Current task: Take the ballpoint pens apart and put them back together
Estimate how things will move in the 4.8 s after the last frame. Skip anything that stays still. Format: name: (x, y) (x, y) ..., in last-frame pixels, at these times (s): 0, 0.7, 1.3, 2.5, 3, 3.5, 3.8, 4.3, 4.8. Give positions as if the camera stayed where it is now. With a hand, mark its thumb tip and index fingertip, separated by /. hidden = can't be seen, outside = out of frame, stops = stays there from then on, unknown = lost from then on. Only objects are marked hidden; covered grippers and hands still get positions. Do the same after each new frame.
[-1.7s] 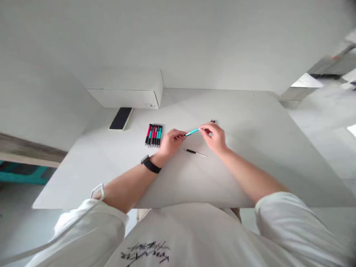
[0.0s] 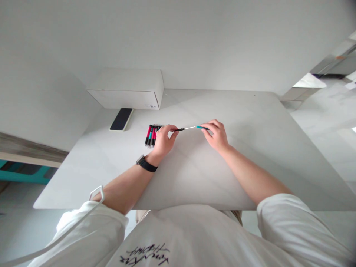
teal ballpoint pen (barrel with clicker): (202, 128) (195, 133) (193, 135) (192, 137) (193, 136) (192, 137) (192, 137) stops
black pen grip section with refill: (180, 130) (183, 133) (186, 135) (186, 136) (187, 136) (187, 137) stops
left hand: (177, 132)/(177, 130) (180, 135)/(181, 133) (182, 136)/(183, 135) (185, 139)/(184, 134) (184, 138)/(183, 136) (183, 137)/(183, 137) (185, 138)/(184, 134) (183, 137)/(184, 138) (184, 138)/(184, 141)
right hand: (204, 129)/(200, 126) (200, 134)/(195, 132) (198, 136)/(193, 134) (197, 138)/(194, 137) (197, 137)/(194, 136) (197, 138)/(193, 137) stops

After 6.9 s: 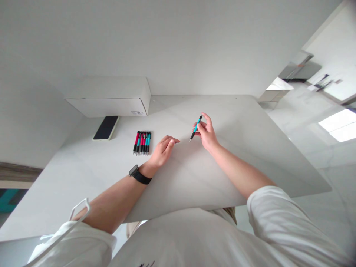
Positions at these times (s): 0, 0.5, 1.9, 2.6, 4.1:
teal ballpoint pen (barrel with clicker): (196, 128) (197, 129) (209, 127) (208, 127) hidden
black pen grip section with refill: (192, 136) (193, 137) (213, 137) (212, 138) hidden
left hand: (174, 141)/(181, 142) (175, 142)/(181, 144) (175, 142)/(180, 144) (175, 142)/(180, 144) (150, 140)/(148, 136)
right hand: (198, 124)/(202, 114) (199, 123)/(201, 115) (209, 128)/(207, 123) (207, 127)/(207, 121) (197, 131)/(195, 129)

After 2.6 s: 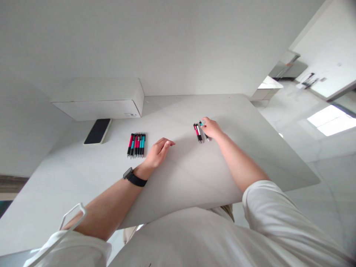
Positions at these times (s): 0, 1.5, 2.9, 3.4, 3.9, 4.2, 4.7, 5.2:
teal ballpoint pen (barrel with clicker): (203, 127) hidden (197, 131) stops
teal ballpoint pen (barrel with clicker): (143, 144) (147, 140) (171, 143) (171, 143) (171, 143) (171, 144) stops
black pen grip section: (142, 152) (145, 151) (163, 143) stops
left hand: (170, 143)/(176, 145) (145, 142)/(143, 138) (167, 145)/(166, 143) stops
right hand: (202, 127)/(201, 121) (192, 131)/(190, 129) (179, 143)/(176, 143) (179, 142)/(176, 142) (177, 142)/(175, 144) stops

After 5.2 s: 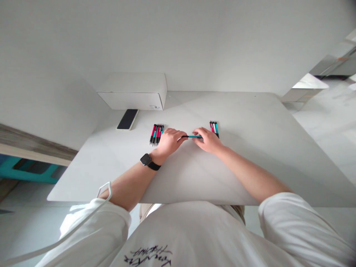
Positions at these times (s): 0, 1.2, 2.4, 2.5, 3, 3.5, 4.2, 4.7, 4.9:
teal ballpoint pen (barrel with clicker): (194, 136) (194, 137) (207, 129) (206, 131) (204, 134) (207, 129) (204, 139) stops
right hand: (195, 139)/(194, 136) (197, 140)/(193, 134) (209, 124)/(210, 125) (207, 126)/(208, 127) (206, 130)/(205, 128) (209, 125)/(211, 121) (201, 132)/(200, 131) (195, 137)/(195, 138) (196, 134)/(196, 137)

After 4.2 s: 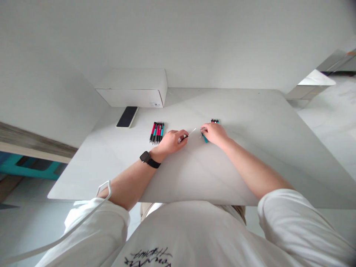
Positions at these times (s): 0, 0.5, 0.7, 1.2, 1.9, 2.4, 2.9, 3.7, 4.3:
black pen grip section: (184, 138) (183, 139) (183, 139) (181, 136) (179, 135) (178, 134) (178, 134) (177, 133) (180, 133)
thin white ink refill: (193, 131) (192, 134) (193, 134) (195, 130) (205, 120) (196, 136) stops
small pen spring: hidden hidden hidden hidden (185, 131) (185, 131) (185, 131) (191, 130) (192, 135)
left hand: (186, 139)/(188, 137) (187, 139)/(189, 137) (189, 139)/(189, 137) (186, 135)/(186, 136) (184, 134)/(185, 135) (183, 134)/(184, 134) (184, 133)/(184, 133) (182, 132)/(183, 132) (185, 135)/(185, 126)
right hand: (202, 131)/(201, 130) (196, 135)/(196, 136) (196, 133)/(196, 136) (203, 127)/(201, 128) (215, 112)/(213, 116) (194, 128)/(198, 130) (190, 126)/(191, 128) (193, 129)/(192, 131) (188, 129)/(189, 132)

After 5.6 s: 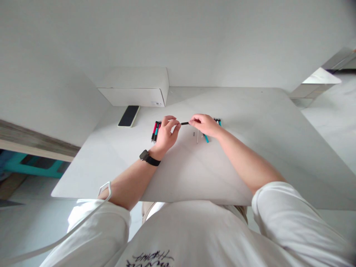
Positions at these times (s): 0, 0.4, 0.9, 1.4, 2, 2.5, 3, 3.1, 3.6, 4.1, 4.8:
black pen grip section: (185, 123) (186, 122) (187, 124) (187, 124) (186, 124) (189, 117) (191, 122) (191, 125) (188, 135) stops
silver pen tip cone: (180, 124) (180, 124) (181, 125) (181, 125) (180, 125) (178, 123) (180, 134) stops
left hand: (179, 125)/(180, 126) (180, 126)/(181, 126) (180, 126)/(181, 127) (180, 126)/(182, 127) (179, 125)/(180, 126) (178, 124)/(178, 124) (178, 134)/(181, 134) (178, 134)/(181, 134) (179, 134)/(181, 132) (181, 131)/(181, 124) (178, 126)/(179, 136)
right hand: (189, 123)/(191, 125) (190, 120)/(191, 126) (191, 120)/(193, 126) (190, 121)/(192, 127) (190, 126)/(191, 124) (194, 119)/(193, 118) (195, 121)/(194, 120) (194, 124)/(193, 123) (190, 131)/(188, 131) (189, 130)/(186, 130) (197, 139)/(193, 138)

